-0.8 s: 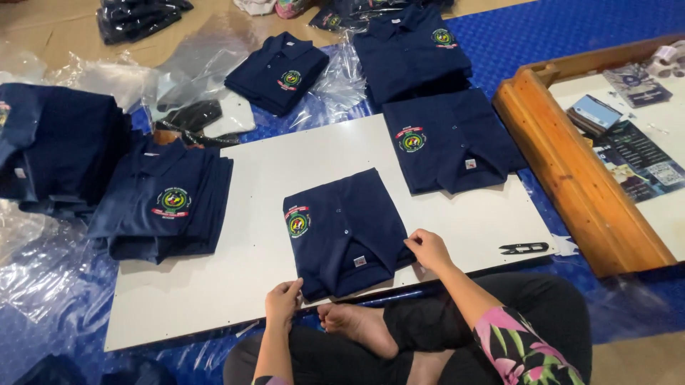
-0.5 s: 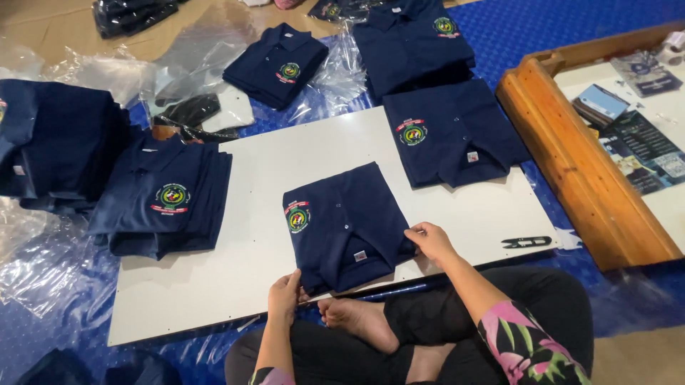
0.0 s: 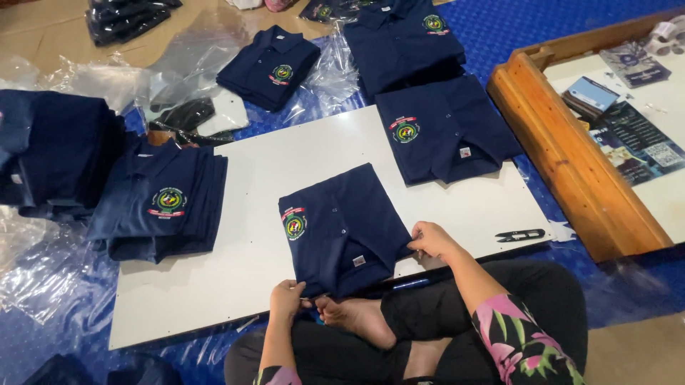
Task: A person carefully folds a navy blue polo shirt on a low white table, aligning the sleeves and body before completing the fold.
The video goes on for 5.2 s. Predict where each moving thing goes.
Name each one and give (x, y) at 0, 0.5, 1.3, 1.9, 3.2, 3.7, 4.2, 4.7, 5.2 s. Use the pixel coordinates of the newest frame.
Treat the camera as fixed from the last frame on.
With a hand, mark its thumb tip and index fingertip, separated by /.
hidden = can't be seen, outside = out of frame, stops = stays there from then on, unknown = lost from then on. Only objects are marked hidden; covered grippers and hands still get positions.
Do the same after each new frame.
left hand: (304, 282)/(302, 286) (287, 243)/(294, 256) (296, 210)/(292, 217) (327, 228)/(317, 222) (278, 204)/(281, 206) (279, 211)/(277, 209) (287, 215)/(280, 207) (314, 210)/(287, 207) (257, 268)/(258, 267)
right hand: (408, 246)/(413, 241) (390, 202)/(401, 214) (339, 228)/(346, 206) (353, 230)/(348, 207) (342, 229)/(347, 207) (347, 204)/(353, 182) (342, 214)/(342, 178) (340, 204)/(352, 177) (406, 204)/(404, 201)

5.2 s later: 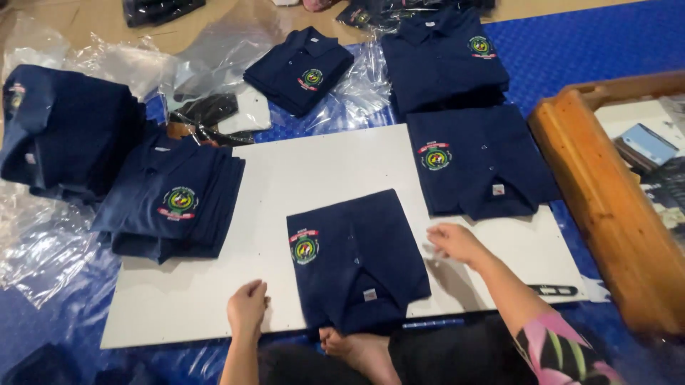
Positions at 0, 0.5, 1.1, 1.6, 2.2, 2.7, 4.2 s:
folded navy polo shirt: (355, 259) (356, 262) (353, 264) (355, 266) (355, 266) (355, 263) (506, 142)
left hand: (262, 285)/(263, 283) (313, 327)/(300, 311) (310, 333)/(310, 329) (292, 334)/(295, 330) (321, 332)/(322, 324) (317, 321)/(313, 313) (450, 152)/(441, 127)
right hand: (429, 237)/(427, 233) (430, 297)/(431, 279) (427, 292)/(422, 289) (431, 296)/(431, 293) (417, 295)/(415, 293) (420, 289)/(422, 291) (610, 154)/(605, 139)

